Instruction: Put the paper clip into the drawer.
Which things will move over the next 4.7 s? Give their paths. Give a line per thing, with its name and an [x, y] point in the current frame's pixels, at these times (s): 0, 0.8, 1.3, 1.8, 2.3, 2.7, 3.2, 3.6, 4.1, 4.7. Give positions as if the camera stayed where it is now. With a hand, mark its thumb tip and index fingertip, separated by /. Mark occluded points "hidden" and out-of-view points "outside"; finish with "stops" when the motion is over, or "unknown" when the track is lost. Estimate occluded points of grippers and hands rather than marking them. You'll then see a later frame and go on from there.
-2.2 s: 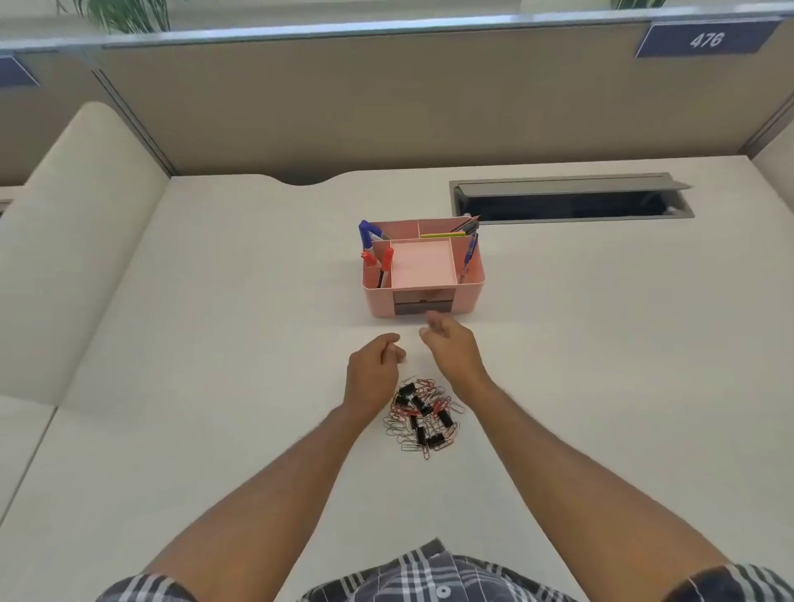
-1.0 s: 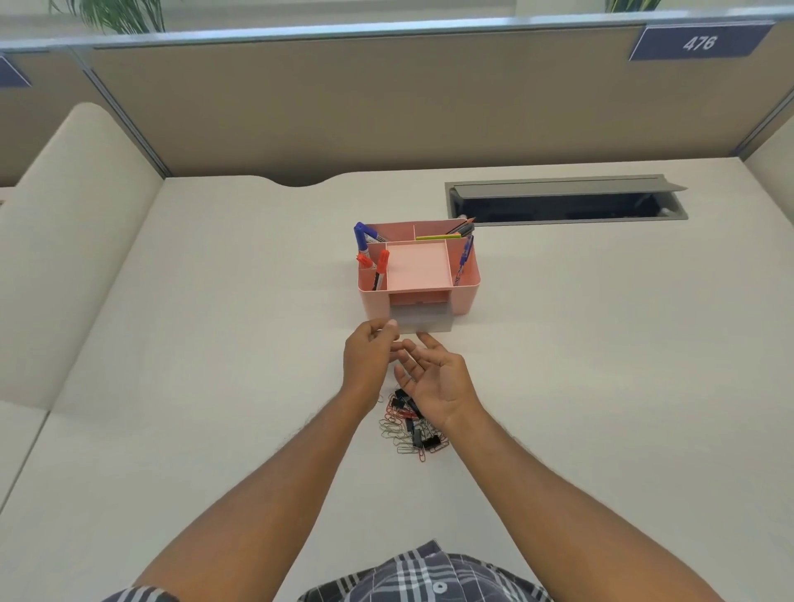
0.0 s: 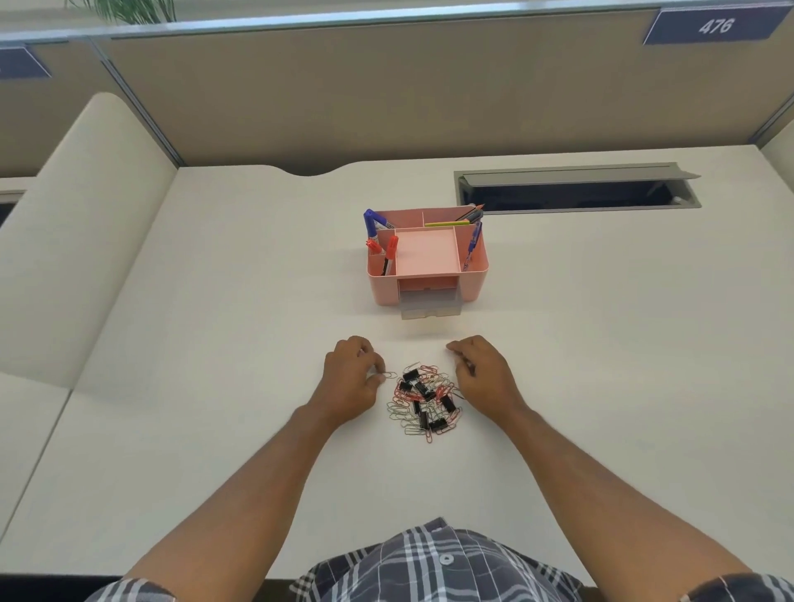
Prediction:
silver paper clip: [386, 375] [426, 291] hidden hidden hidden hidden hidden hidden hidden hidden
small bunch of paper clips: hidden hidden hidden hidden [441, 370] [431, 359] [440, 295] hidden hidden hidden
left hand: [380, 376]/[381, 371] [414, 294]/[420, 292] [397, 370]/[400, 362] [396, 368]/[408, 368] [408, 371]/[404, 375] [403, 368]/[405, 372] [409, 313]/[415, 310] [409, 320]/[417, 316] [398, 369]/[404, 363] [422, 382]/[418, 379]
right hand: [460, 359]/[449, 345] [460, 363]/[449, 348] [436, 369]/[432, 358] [437, 373]/[436, 375] [448, 366]/[443, 370] [443, 358]/[431, 353] [456, 297]/[446, 293] [454, 304]/[445, 302] [444, 375]/[443, 373] [448, 374]/[449, 376]

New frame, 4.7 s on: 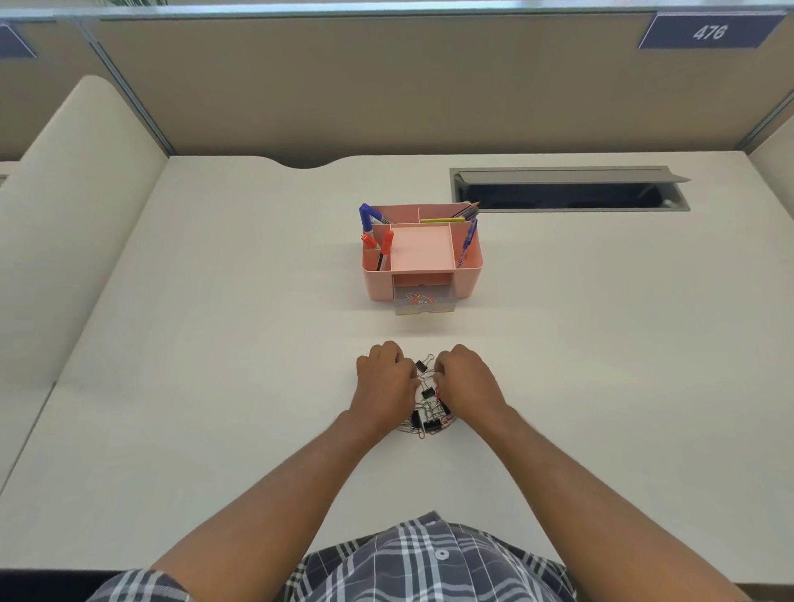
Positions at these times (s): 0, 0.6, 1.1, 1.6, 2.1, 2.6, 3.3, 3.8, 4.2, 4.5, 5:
small bunch of paper clips: hidden [406, 375] [413, 296] hidden hidden hidden hidden hidden hidden hidden hidden
small bunch of paper clips: hidden [436, 376] [433, 295] hidden hidden hidden hidden hidden hidden hidden hidden
left hand: [415, 378]/[410, 375] [399, 366]/[404, 369] [402, 297]/[411, 295] [381, 353]/[388, 353] [366, 374]/[368, 369] [375, 377]/[371, 381] [390, 327]/[396, 327] [392, 321]/[399, 316] [374, 379]/[378, 374] [379, 378]/[380, 375] [374, 383]/[373, 390]
right hand: [440, 370]/[441, 372] [450, 373]/[443, 378] [447, 296]/[436, 297] [438, 362]/[432, 360] [429, 372]/[428, 375] [434, 373]/[428, 376] [446, 313]/[437, 311] [451, 325]/[444, 325] [442, 374]/[438, 372] [437, 376]/[435, 379] [408, 383]/[403, 380]

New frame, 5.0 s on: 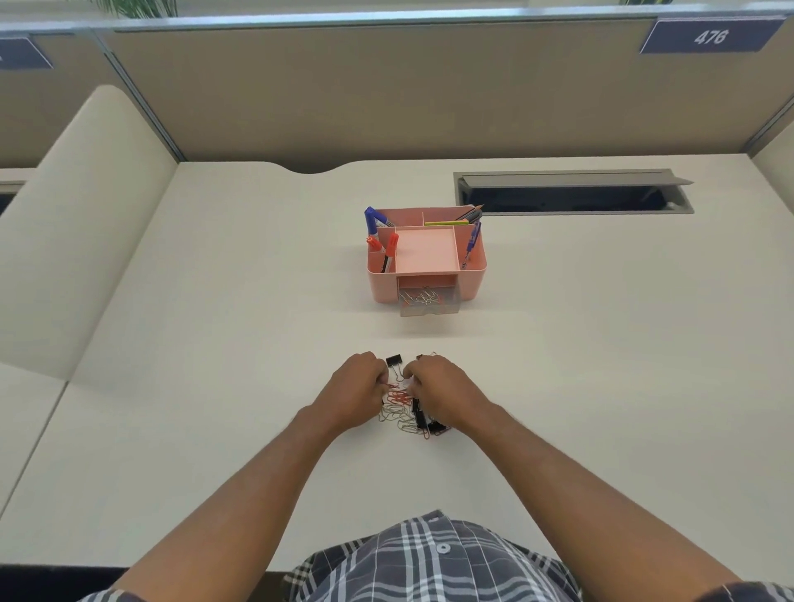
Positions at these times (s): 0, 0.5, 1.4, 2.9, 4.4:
left hand: [379, 384]/[378, 390] [379, 378]/[377, 382] [402, 329]/[407, 329] [422, 385]/[420, 371] [410, 371]/[415, 372]
right hand: [413, 383]/[408, 381] [424, 372]/[419, 377] [460, 320]/[451, 320] [448, 382]/[437, 372] [447, 381]/[448, 386]

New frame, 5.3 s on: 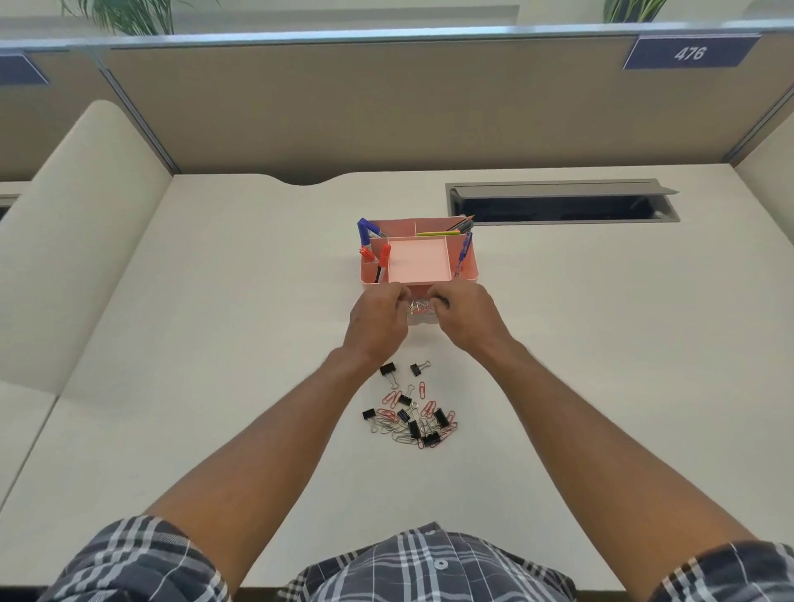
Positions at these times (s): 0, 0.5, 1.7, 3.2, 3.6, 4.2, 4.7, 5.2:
red paper clip: hidden hidden hidden [428, 400] [431, 395] [429, 397] [428, 369] hidden
left hand: [400, 301]/[409, 300] [391, 394]/[386, 387] [382, 391]/[379, 401] [389, 406]/[391, 405] [392, 393]/[400, 394] [390, 390]/[400, 393] [391, 367]/[398, 367] [404, 294]/[413, 294]
right hand: [439, 295]/[431, 299] [415, 401]/[406, 391] [444, 389]/[436, 386] [435, 397]/[431, 400] [441, 390]/[439, 396] [434, 394]/[437, 401] [432, 371]/[434, 373] [432, 296]/[424, 299]

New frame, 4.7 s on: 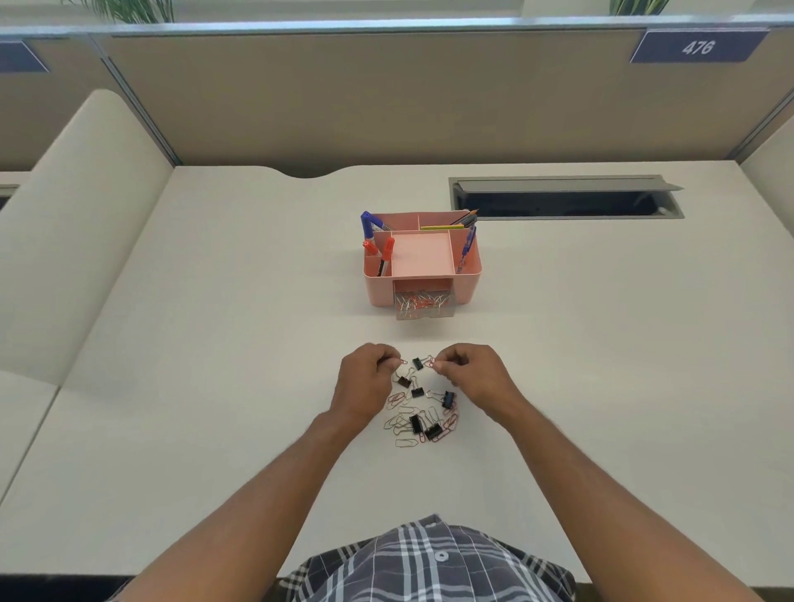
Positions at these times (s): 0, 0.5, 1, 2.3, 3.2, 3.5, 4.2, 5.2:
left hand: [394, 360]/[400, 360] [407, 288]/[417, 287] [394, 402]/[393, 392] [387, 356]/[388, 360] [389, 322]/[388, 315] [390, 310]/[392, 311] [385, 394]/[388, 387] [390, 390]/[389, 391]
right hand: [434, 365]/[436, 366] [436, 290]/[427, 293] [446, 391]/[444, 389] [431, 348]/[431, 355] [454, 333]/[460, 304] [448, 330]/[448, 306] [451, 387]/[450, 375] [441, 385]/[440, 384]

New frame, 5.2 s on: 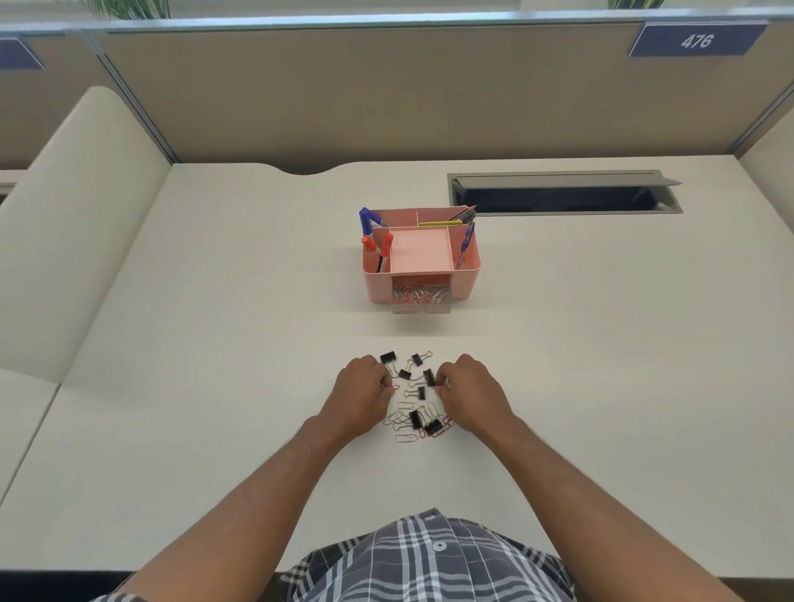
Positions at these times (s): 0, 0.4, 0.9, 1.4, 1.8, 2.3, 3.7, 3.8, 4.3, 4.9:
small bunch of paper clips: hidden hidden hidden hidden hidden hidden [439, 403] [440, 404] [445, 387] [440, 387]
left hand: [389, 386]/[388, 387] [388, 382]/[387, 385] [380, 377]/[379, 383] [380, 376]/[380, 381] [382, 373]/[383, 378] [402, 289]/[411, 288] [399, 398]/[396, 398] [397, 399]/[395, 399] [385, 395]/[395, 395] [383, 388]/[399, 387]
right hand: [441, 381]/[440, 380] [461, 378]/[455, 387] [441, 382]/[440, 390] [441, 382]/[439, 385] [448, 378]/[449, 385] [440, 279]/[438, 285] [445, 401]/[446, 400] [449, 400]/[449, 402] [453, 387]/[446, 386] [449, 388]/[444, 390]

